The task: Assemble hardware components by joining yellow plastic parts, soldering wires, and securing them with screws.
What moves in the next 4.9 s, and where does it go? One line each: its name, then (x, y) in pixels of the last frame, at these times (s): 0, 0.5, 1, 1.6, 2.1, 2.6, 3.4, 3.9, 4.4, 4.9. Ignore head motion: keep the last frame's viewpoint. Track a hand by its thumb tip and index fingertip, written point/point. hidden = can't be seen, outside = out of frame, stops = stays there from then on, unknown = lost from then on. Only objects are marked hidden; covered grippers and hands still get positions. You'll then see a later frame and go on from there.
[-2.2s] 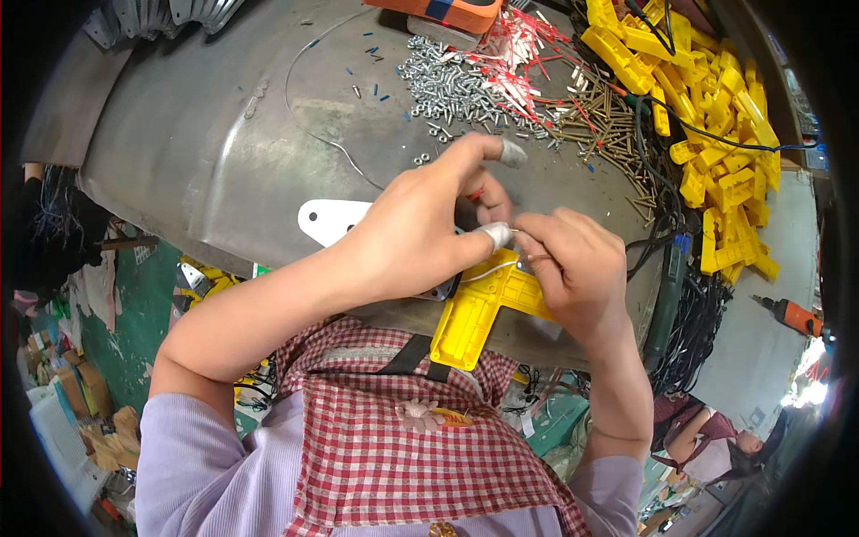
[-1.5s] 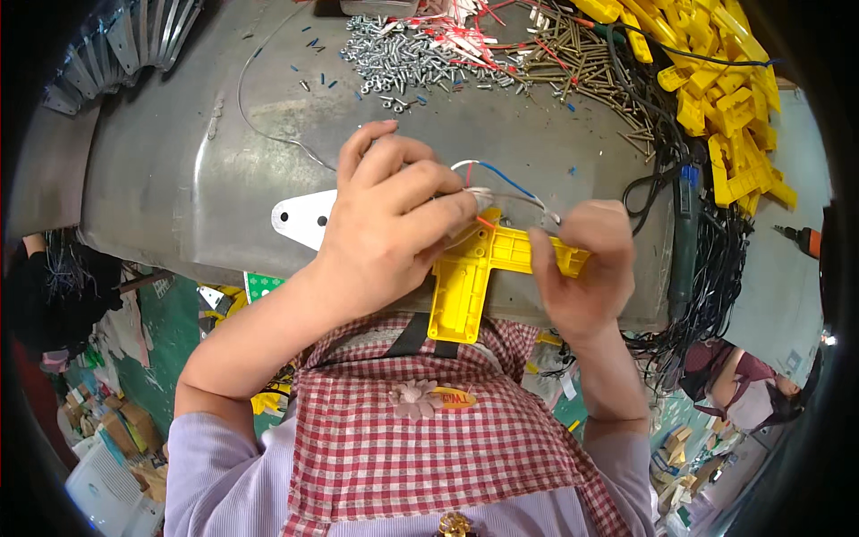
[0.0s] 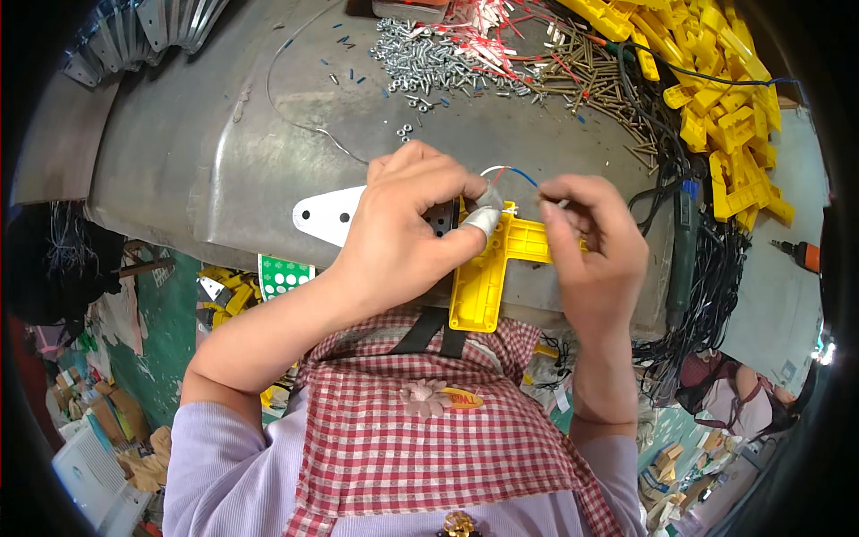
yellow housing half with metal heating plate: (481, 262) (480, 263) (479, 265) (484, 273) (476, 276) (488, 259) (470, 226) stops
black power cord: (650, 208) (643, 213) (641, 213) (643, 211) (640, 203) (645, 208) (633, 231) (625, 246) stops
thin solder wire: (279, 113) (279, 113) (279, 113) (279, 113) (279, 113) (279, 113) (253, 82) (489, 130) (509, 138) (510, 131)
black and yellow soldering iron: hidden hidden hidden hidden hidden hidden outside outside (613, 44) (610, 39)
left hand: (467, 223)/(472, 202) (481, 226)/(480, 206) (484, 227)/(493, 196) (488, 237)/(485, 217) (479, 236)/(484, 213) (485, 207)/(483, 186) (325, 137)/(340, 122) (459, 145)/(462, 125) (464, 138)/(466, 116) (468, 136)/(470, 114)
right hand: (550, 205)/(554, 189) (518, 221)/(520, 212) (523, 219)/(521, 213) (525, 218)/(520, 209) (542, 220)/(539, 208) (525, 200)/(531, 198) (555, 86)/(558, 70) outside outside/(636, 14) (641, 7)/(622, 10)

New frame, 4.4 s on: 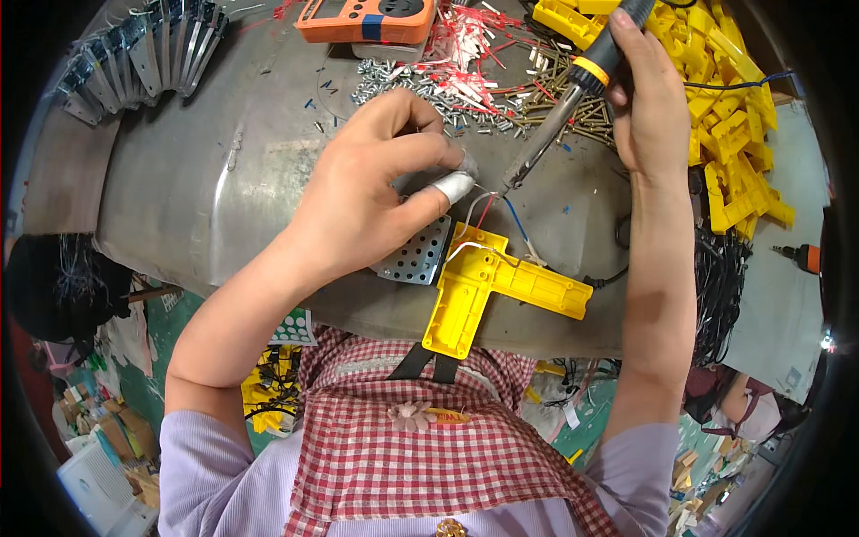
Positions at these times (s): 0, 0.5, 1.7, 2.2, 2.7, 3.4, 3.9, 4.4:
yellow housing half with metal heating plate: (454, 266) (454, 266) (454, 266) (454, 266) (454, 266) (428, 267) (462, 288) (421, 288)
black power cord: (611, 278) (611, 278) (611, 278) (611, 278) (611, 278) (611, 278) (645, 225) (641, 230)
thin solder wire: (481, 188) (483, 179) (475, 231) (464, 225) (260, 127) stops
black and yellow soldering iron: (587, 75) (584, 68) (565, 96) (586, 96) (661, 41) outside hidden hidden
left hand: (442, 185)/(442, 164) (446, 181)/(447, 160) (456, 235)/(460, 215) (435, 229)/(440, 206) (402, 232)/(400, 184) (381, 282)/(419, 209) (462, 317)/(505, 219) (449, 240)/(445, 155)
right hand: (621, 12)/(614, 33) (620, 24)/(601, 30) (592, 34)/(579, 50) (613, 40)/(604, 66) (688, 48)/(677, 48) outside (538, 292)/(540, 274) (487, 226)/(486, 203)

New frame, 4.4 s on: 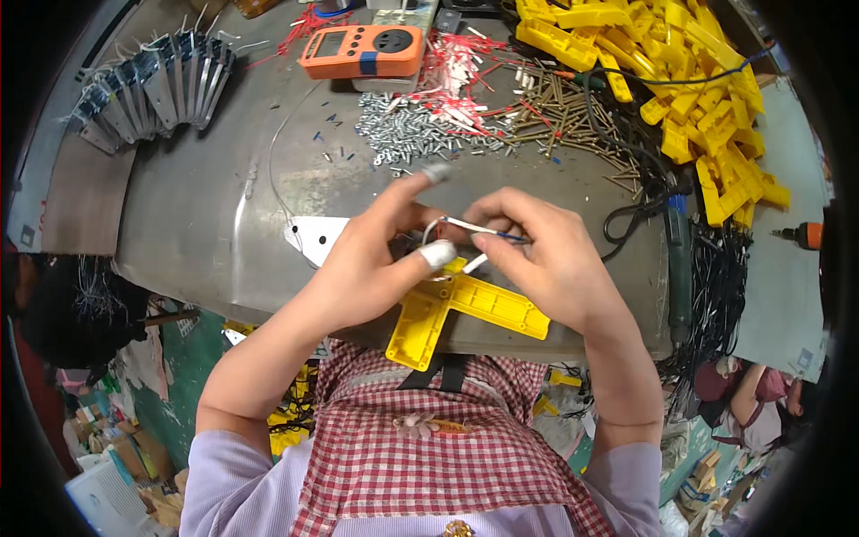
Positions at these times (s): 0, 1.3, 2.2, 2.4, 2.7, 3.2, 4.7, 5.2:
yellow housing half with metal heating plate: (424, 298) (449, 268) (454, 291) (447, 293) (433, 258) (434, 262) (437, 246) (436, 252)
black power cord: (620, 228) (610, 273) (610, 273) (610, 273) (610, 273) (610, 273) (640, 245) (639, 247)
small green and orange tool: (582, 79) (582, 79) (586, 83) (587, 84) (625, 259) (636, 273) (564, 131) (564, 131)
left hand: (447, 253)/(439, 178) (435, 313)/(440, 294) (434, 280)/(459, 250) (434, 281)/(453, 255) (434, 319)/(460, 293) (436, 326)/(461, 293) (483, 292)/(502, 228) (454, 310)/(512, 292)
right hand: (480, 239)/(479, 218) (491, 238)/(500, 219) (595, 82)/(600, 73) (592, 101)/(591, 96) (605, 247)/(627, 236) (717, 206)/(663, 230) (600, 308)/(609, 284) (569, 313)/(565, 291)

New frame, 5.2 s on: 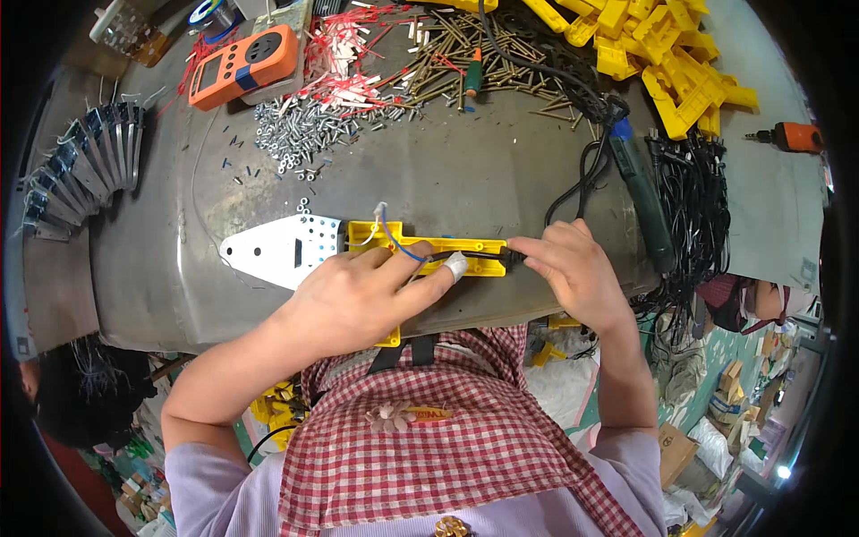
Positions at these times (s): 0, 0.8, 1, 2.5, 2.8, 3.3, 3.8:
yellow housing half with metal heating plate: (360, 242) (326, 239) (356, 257) (369, 245) (368, 255) (358, 254) (366, 253)
black power cord: (584, 181) (535, 209) (519, 212) (502, 220) stops
yellow plastic housing cover: hidden hidden hidden outside (461, 98) (492, 112) (524, 325)
left hand: (396, 295)/(449, 263) (392, 305)/(410, 258) (384, 332)/(388, 298) (387, 338)/(387, 299) (388, 349)/(388, 305) (379, 357)/(384, 304) (384, 355)/(386, 304)
right hand: (528, 267)/(518, 244) (444, 257)/(432, 247) (435, 259)/(413, 239) outside (515, 122)/(519, 76) (501, 70)/(461, 55) (493, 305)/(503, 253)

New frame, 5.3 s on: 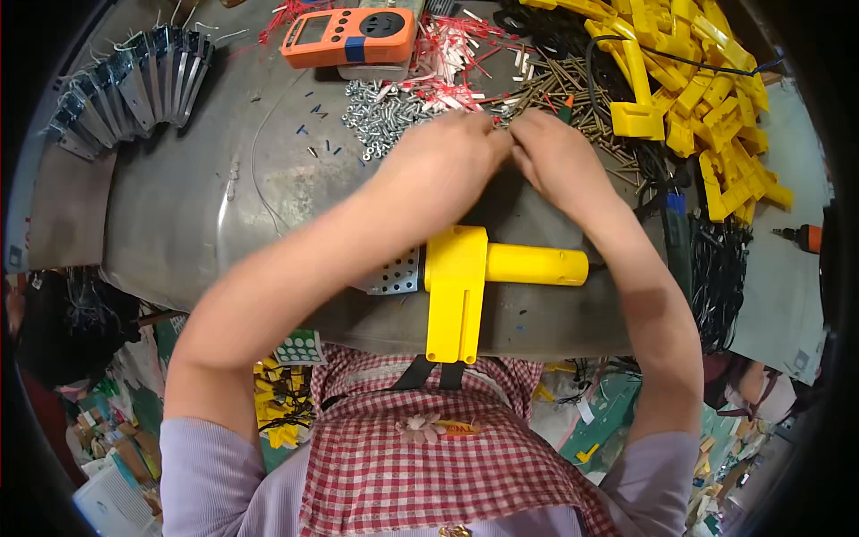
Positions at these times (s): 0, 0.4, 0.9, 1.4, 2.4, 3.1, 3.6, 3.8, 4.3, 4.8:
yellow housing half with metal heating plate: (409, 271) (409, 271) (409, 271) (409, 271) (409, 271) (418, 248) (376, 228) (376, 228) (376, 228) (366, 242)
yellow plastic housing cover: (472, 275) (472, 275) (472, 275) (472, 275) (472, 275) (471, 249) (481, 295) (481, 295) (481, 295) (472, 300)
small silver screws: hidden hidden (503, 359) (467, 209) (563, 284) hidden hidden hidden hidden hidden
long brass screw: hidden hidden hidden hidden hidden hidden (610, 182) (588, 187) (523, 204) hidden
long brass screw: hidden hidden hidden hidden hidden hidden (614, 183) (586, 223) (503, 320) (479, 278)
left hand: (487, 186)/(489, 162) (466, 205)/(468, 178) (415, 371)/(427, 348) (450, 336)/(468, 292) (468, 209)/(484, 180) (533, 291)/(582, 258) (554, 238)/(601, 222) (558, 266)/(607, 271) (503, 227)/(527, 189) (476, 235)/(520, 221)
right hand: (523, 145)/(523, 132) (525, 154)/(521, 141) (489, 371)/(483, 348) (478, 221)/(459, 193) (563, 294)/(570, 276) (587, 264)/(592, 248) (598, 202)/(594, 193) (603, 249)/(588, 235) (508, 330)/(520, 319) (498, 300)/(502, 284)

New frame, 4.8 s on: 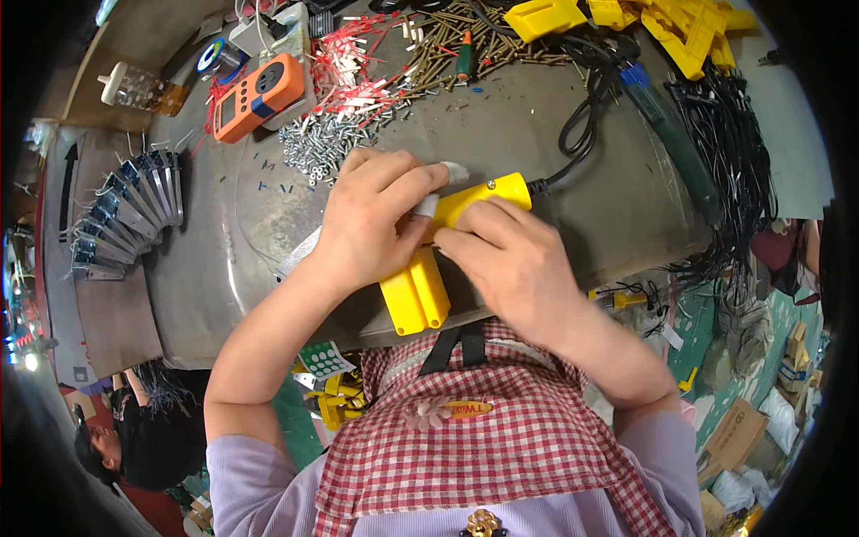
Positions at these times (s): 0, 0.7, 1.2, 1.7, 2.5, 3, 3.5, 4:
yellow housing half with metal heating plate: (306, 252) (330, 251) (368, 231) (373, 231) (378, 238) (377, 237) (372, 234) (360, 244)
yellow plastic housing cover: (419, 266) (468, 222) (444, 248) (432, 234) (421, 231) (422, 227) (431, 243) (418, 248)
dark green electric screwdriver: (671, 137) (681, 121) (721, 149) (648, 133) (571, 124) (635, 112) (680, 113) (646, 129)
left hand: (421, 205)/(447, 174) (460, 254)/(475, 195) (506, 240)/(514, 201) (514, 243)/(523, 203) (520, 244)/(509, 216) (519, 249)/(519, 209) (418, 262)/(415, 179) (409, 280)/(400, 198)
right hand: (462, 257)/(458, 240) (690, 163)/(705, 117) (708, 140)/(694, 69) (608, 135)/(652, 22) (578, 217)/(550, 27) (613, 151)/(578, 59) (673, 148)/(699, 111) (464, 215)/(461, 201)

